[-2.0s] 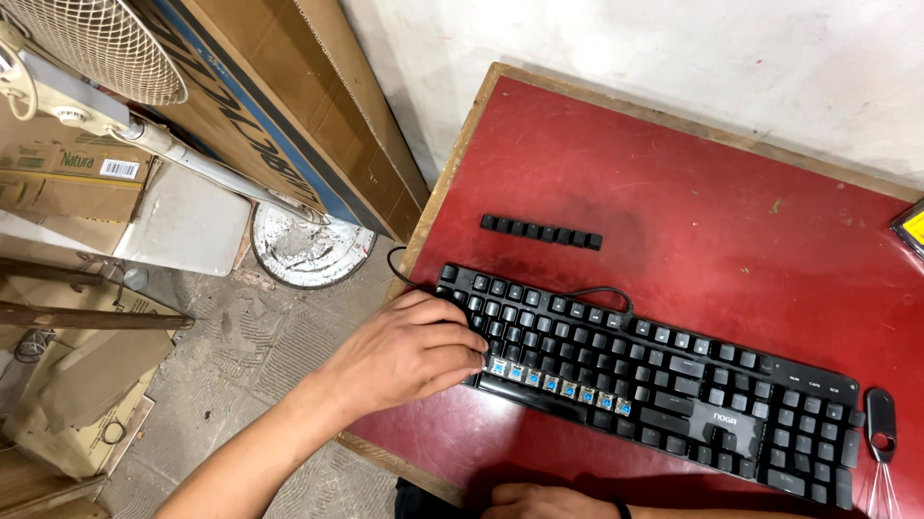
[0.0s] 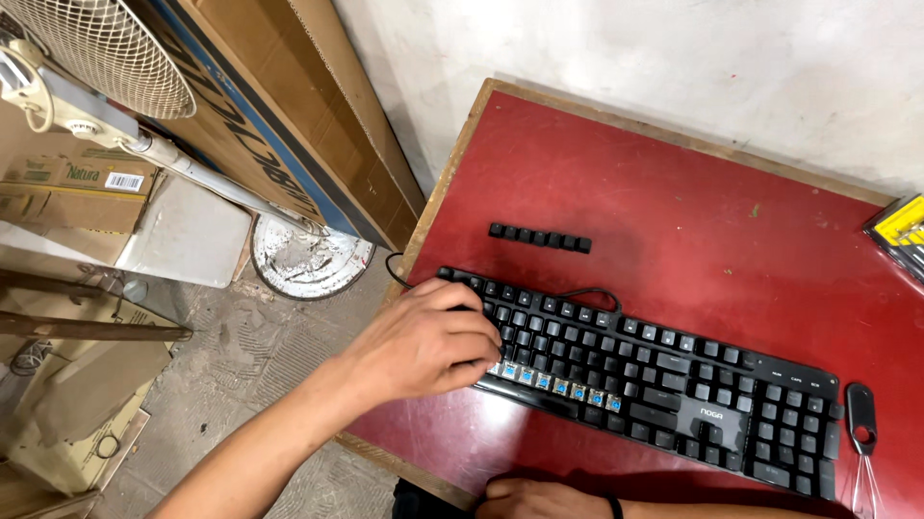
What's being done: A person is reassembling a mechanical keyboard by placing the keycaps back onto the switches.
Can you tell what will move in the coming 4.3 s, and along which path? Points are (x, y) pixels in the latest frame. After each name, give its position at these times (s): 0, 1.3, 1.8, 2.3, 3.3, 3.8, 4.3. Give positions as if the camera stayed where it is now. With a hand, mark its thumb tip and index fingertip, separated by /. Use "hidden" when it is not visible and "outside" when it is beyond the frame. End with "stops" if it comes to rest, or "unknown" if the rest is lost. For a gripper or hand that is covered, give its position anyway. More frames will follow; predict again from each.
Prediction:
black keycap: (497, 229) (497, 229) (502, 242) (513, 367) stops
black keycap: (511, 232) (511, 232) (511, 232) (511, 232) (511, 232) (513, 239) (534, 372)
left hand: (499, 359)/(491, 356) (488, 251)/(494, 225) (495, 254)/(495, 239) (521, 378)/(509, 372) (502, 261)/(508, 236) (505, 253)/(504, 238) (536, 386)/(519, 383)

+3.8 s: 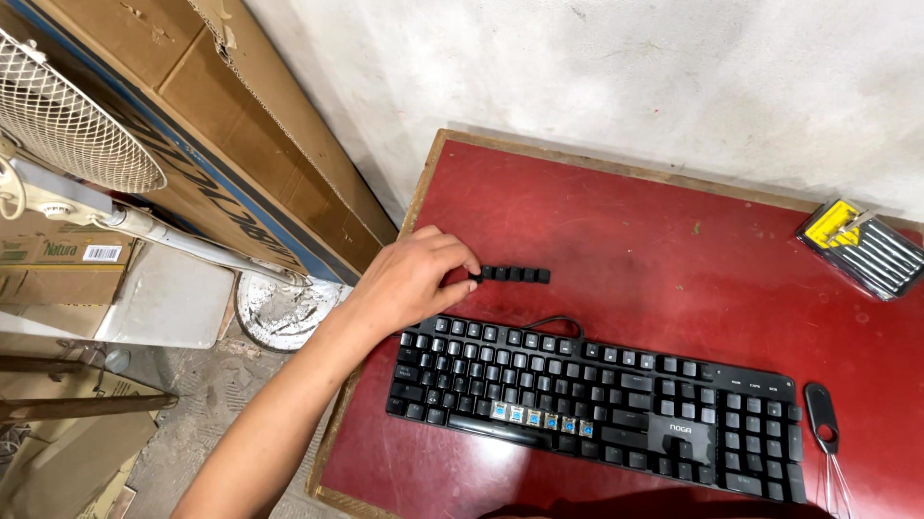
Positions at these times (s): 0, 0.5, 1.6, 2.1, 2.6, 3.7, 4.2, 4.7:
black keycap: (475, 275) (503, 404) (512, 409) (512, 409) (512, 409) (512, 409) (512, 409) hidden
black keycap: (488, 272) (488, 272) (488, 272) (487, 269) (525, 397) hidden hidden hidden
black keycap: (501, 272) (501, 272) (501, 272) (501, 272) (501, 272) (501, 272) (503, 271) (540, 404)
left hand: (469, 289)/(467, 274) (507, 418)/(492, 417) (493, 343)/(495, 332) (485, 285)/(481, 266) (531, 390)/(519, 389) (519, 363)/(513, 351) (497, 286)/(499, 266) (545, 403)/(536, 391)

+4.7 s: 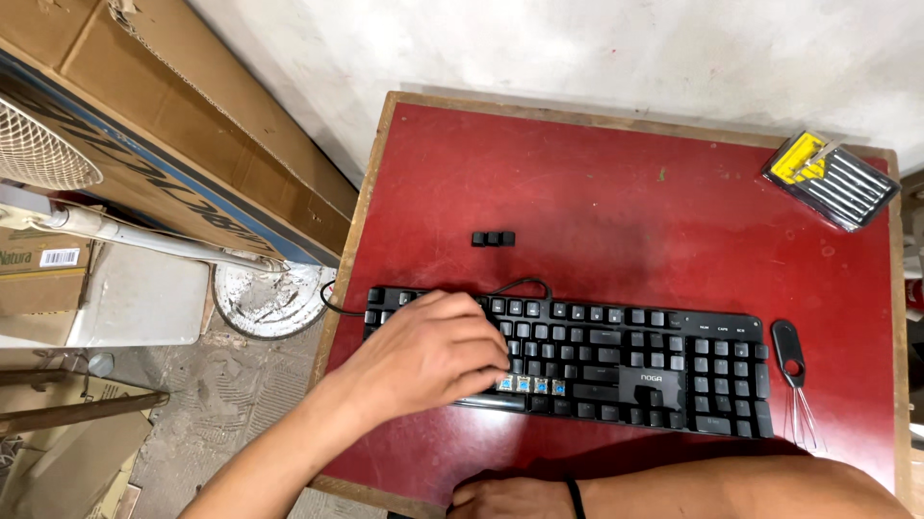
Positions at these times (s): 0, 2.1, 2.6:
black keycap: (478, 239) (516, 360) (525, 385)
left hand: (510, 374)/(501, 362) (525, 359)/(514, 350) (526, 381)/(524, 389)

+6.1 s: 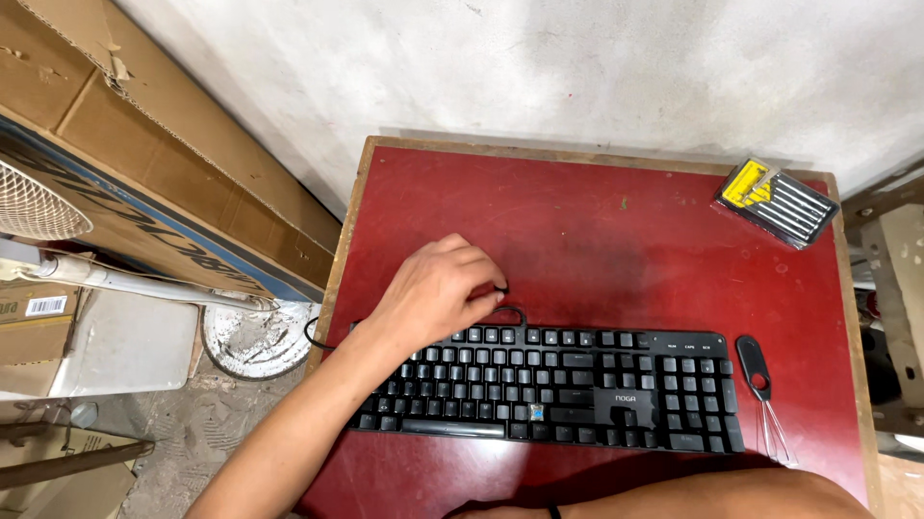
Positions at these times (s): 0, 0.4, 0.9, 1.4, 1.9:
black keycap: (501, 290) (539, 406) stops
left hand: (498, 302)/(494, 288) (538, 397)/(528, 407) (529, 423)/(537, 414) (433, 411)/(430, 372) (344, 370)/(340, 352)

